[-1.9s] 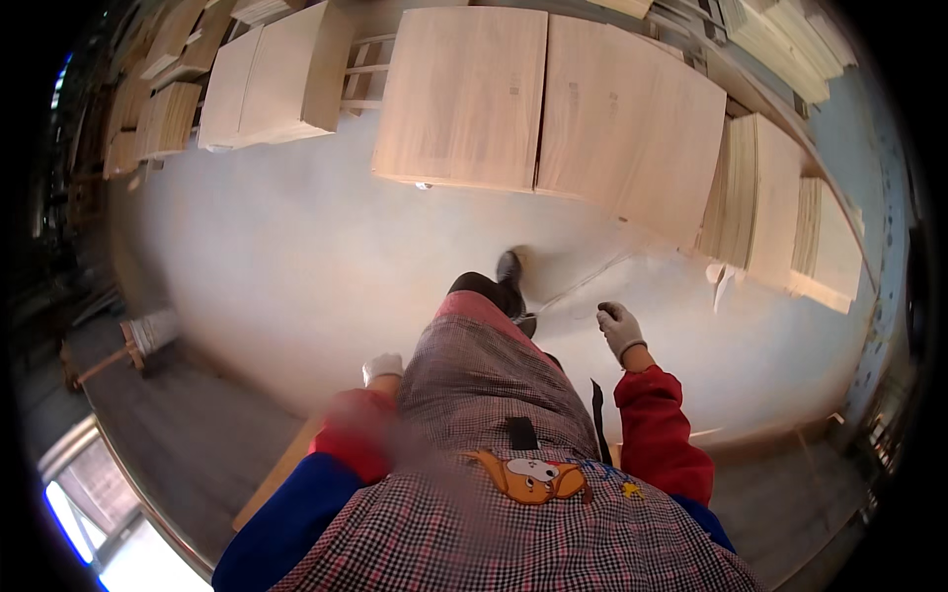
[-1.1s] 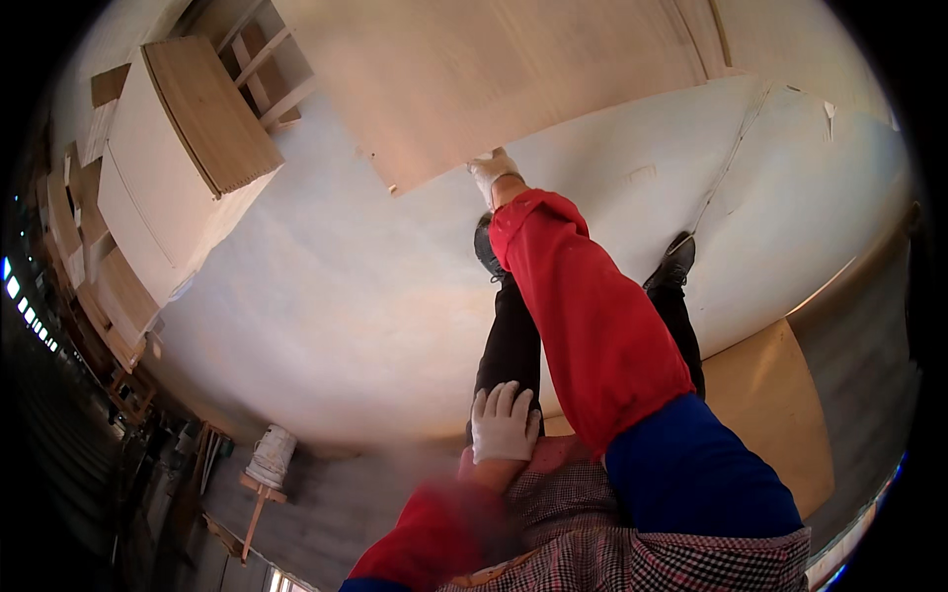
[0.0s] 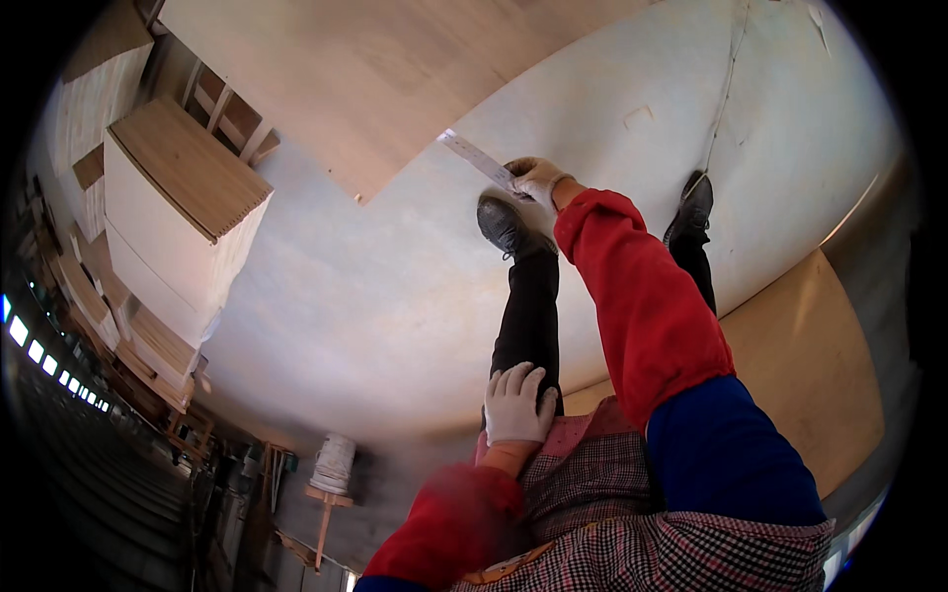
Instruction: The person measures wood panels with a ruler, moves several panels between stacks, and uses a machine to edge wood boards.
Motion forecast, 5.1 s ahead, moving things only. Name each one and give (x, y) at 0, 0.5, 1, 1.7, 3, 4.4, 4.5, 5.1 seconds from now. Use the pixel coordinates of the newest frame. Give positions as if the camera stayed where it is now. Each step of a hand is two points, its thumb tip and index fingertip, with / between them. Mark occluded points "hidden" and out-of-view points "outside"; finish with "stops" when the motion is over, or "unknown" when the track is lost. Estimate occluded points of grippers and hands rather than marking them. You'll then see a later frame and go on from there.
white paper label strip: (478, 158) (477, 159) (478, 159) (478, 159) (478, 161) (450, 134) (450, 134) hidden
right hand: (505, 183)/(499, 172) (505, 182)/(497, 171) (505, 180)/(497, 170) (504, 180)/(499, 173) (503, 183)/(496, 176) (690, 199)/(686, 197) (585, 229)/(583, 229) (265, 329)/(267, 312)

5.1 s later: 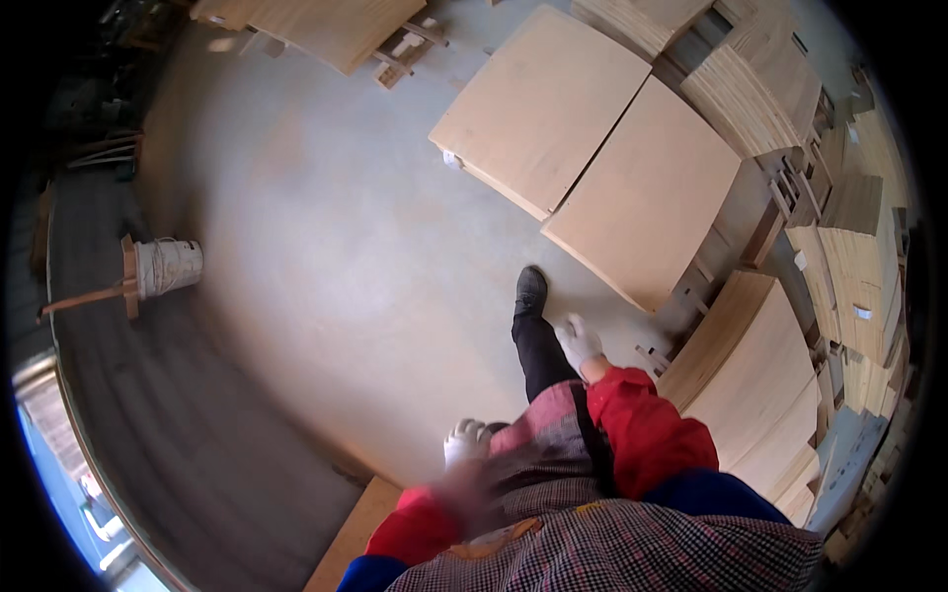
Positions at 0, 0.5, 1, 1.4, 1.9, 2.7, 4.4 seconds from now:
white paper label strip: (452, 160) (452, 160) (449, 179) (445, 186) (444, 192) (453, 157) hidden
left hand: (487, 432)/(482, 425) (429, 308)/(426, 298) (376, 288)/(380, 278) (375, 289)/(379, 280) (378, 291)/(381, 282) (371, 263)/(370, 256) unknown
right hand: (563, 330)/(568, 322) (453, 191)/(468, 182) (442, 194)/(443, 198) (434, 216)/(438, 211) (434, 226)/(437, 219) (498, 226)/(492, 227) (528, 455)/(526, 451)

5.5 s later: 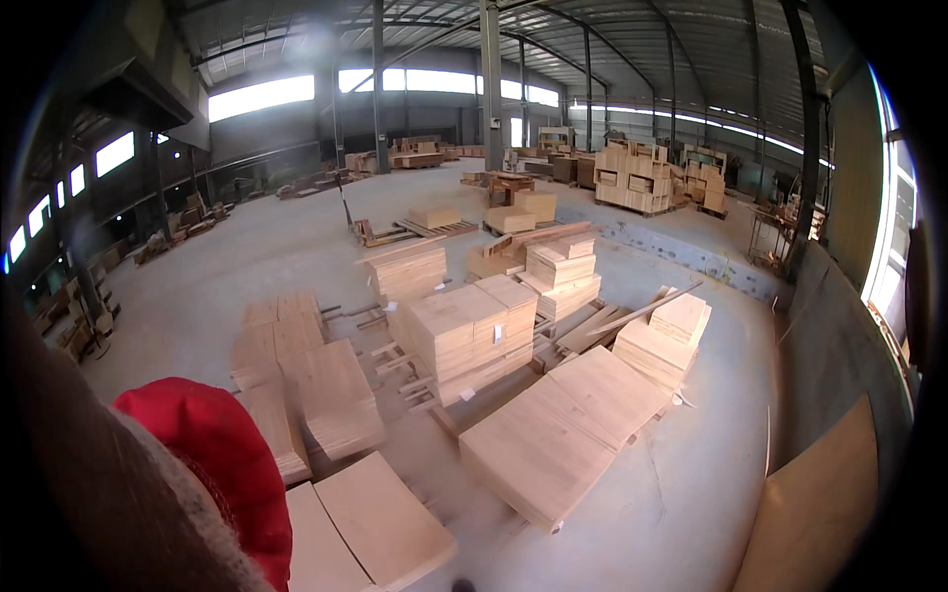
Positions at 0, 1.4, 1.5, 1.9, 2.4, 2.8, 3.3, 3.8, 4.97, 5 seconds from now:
left hand: (370, 358)/(346, 293) (558, 456)/(559, 445) (541, 459)/(541, 448) (483, 462)/(481, 453) (489, 470)/(487, 463) (588, 452)/(588, 446) (660, 420)/(655, 418) (716, 357)/(715, 356) (621, 320)/(616, 320) (613, 319)/(608, 320)
right hand: (602, 590)/(599, 591) (658, 561)/(656, 567) (649, 541)/(648, 543) (607, 526)/(607, 528) (669, 555)/(670, 560) (684, 580)/(682, 584) (721, 513)/(720, 515) (748, 461)/(746, 465) (674, 336)/(677, 334) (674, 336)/(677, 333)

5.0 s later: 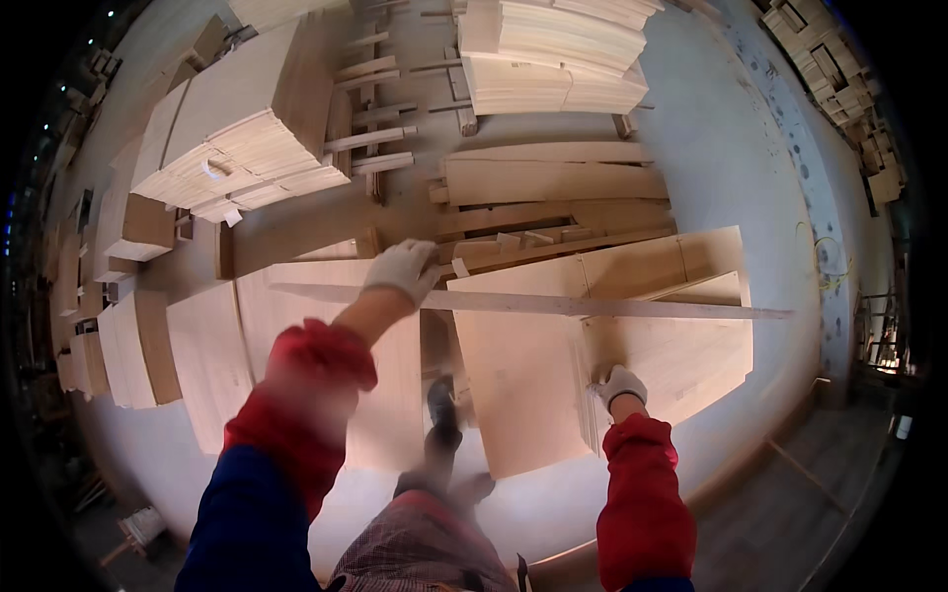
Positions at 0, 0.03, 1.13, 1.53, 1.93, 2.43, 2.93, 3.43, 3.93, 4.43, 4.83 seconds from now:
white paper label strip: (459, 268) (459, 268) (477, 284) (470, 288) (471, 296) (473, 297) (475, 296) (474, 294) (467, 279) (454, 255) hidden
left hand: (441, 276)/(439, 260) (443, 248)/(439, 234) (473, 279)/(484, 273) (453, 285)/(475, 271) (466, 287)/(472, 272) (467, 281)/(477, 260) (468, 286)/(466, 258) (470, 284)/(467, 256) (489, 263)/(486, 238) (461, 453)/(440, 466) (450, 545)/(435, 555)
right hand: (595, 386)/(615, 382) (595, 387)/(616, 382) (599, 399)/(622, 395) (603, 400)/(626, 395) (602, 402)/(623, 396) (602, 402)/(624, 395) (604, 403)/(628, 396) (606, 403)/(627, 397) (599, 397)/(622, 392) (596, 383)/(616, 378) (593, 380)/(601, 378)

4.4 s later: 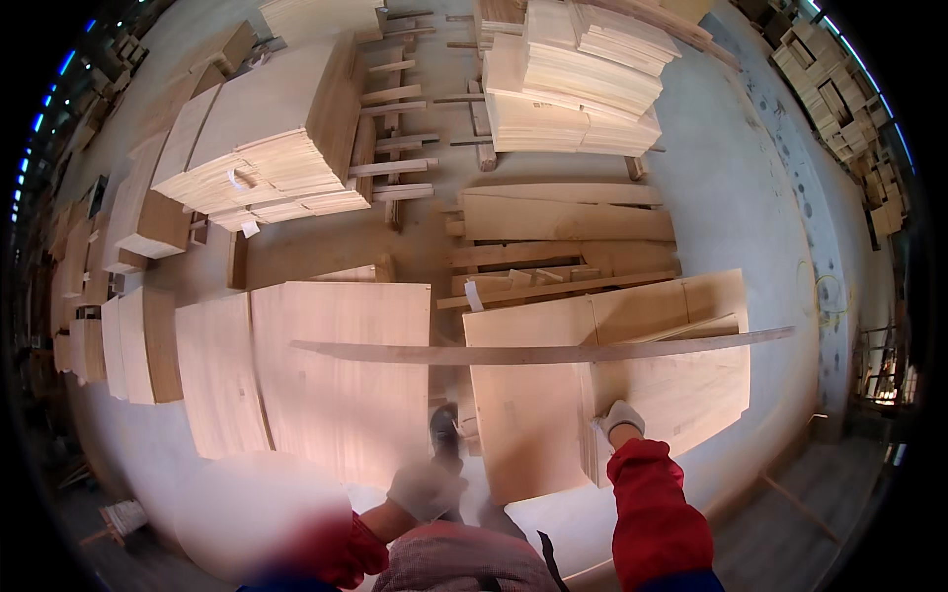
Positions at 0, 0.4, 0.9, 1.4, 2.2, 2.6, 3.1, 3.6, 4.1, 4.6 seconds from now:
left hand: (469, 483)/(448, 494) (451, 568)/(434, 577) outside outside (147, 547)/(144, 542) (103, 477)/(102, 471) (82, 385)/(82, 379) (80, 331)/(83, 325) (125, 234)/(129, 233) (118, 247)/(122, 246)
right hand: (596, 421)/(615, 416) (593, 418)/(601, 416) (566, 529)/(574, 529) (420, 518)/(428, 516) (216, 460)/(222, 456) (211, 477)/(220, 474) (202, 461)/(207, 464) (226, 487)/(225, 487) (222, 254)/(232, 259) (264, 200)/(273, 202)

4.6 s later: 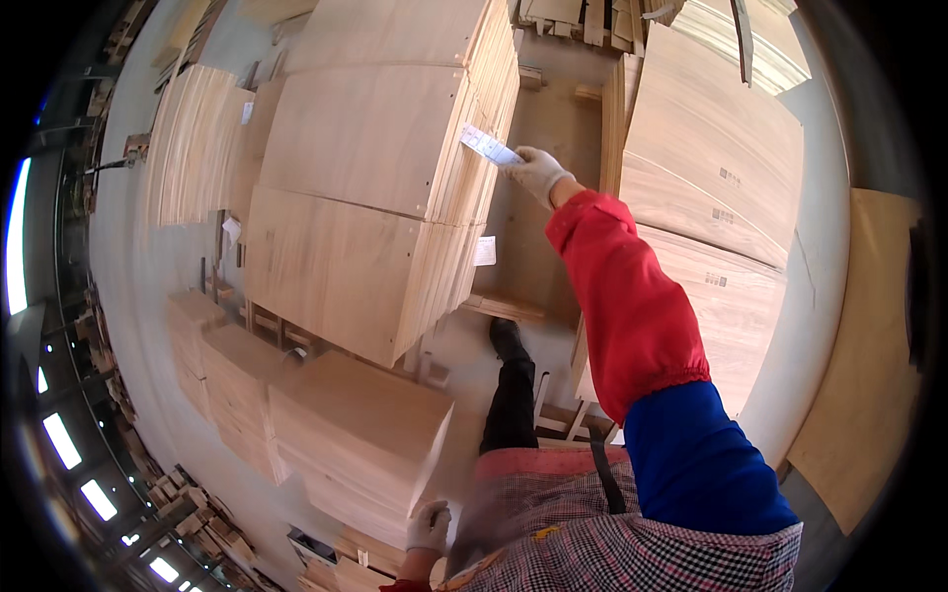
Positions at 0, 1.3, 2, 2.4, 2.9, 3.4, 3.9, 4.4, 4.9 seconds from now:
left hand: (446, 514)/(445, 506) (459, 507)/(457, 499) (462, 505)/(461, 496) (467, 508)/(467, 499) (464, 507)/(463, 497) (474, 493)/(472, 483) (517, 500)/(515, 496) (544, 498)/(543, 491) (531, 492)/(531, 488)
right hand: (499, 167)/(501, 163) (516, 181)/(511, 182) (514, 184)/(511, 186) (513, 185)/(509, 186) (516, 187)/(512, 188) (524, 308)/(521, 299) (649, 366)/(646, 368) (604, 397)/(601, 389) (611, 364)/(612, 353)

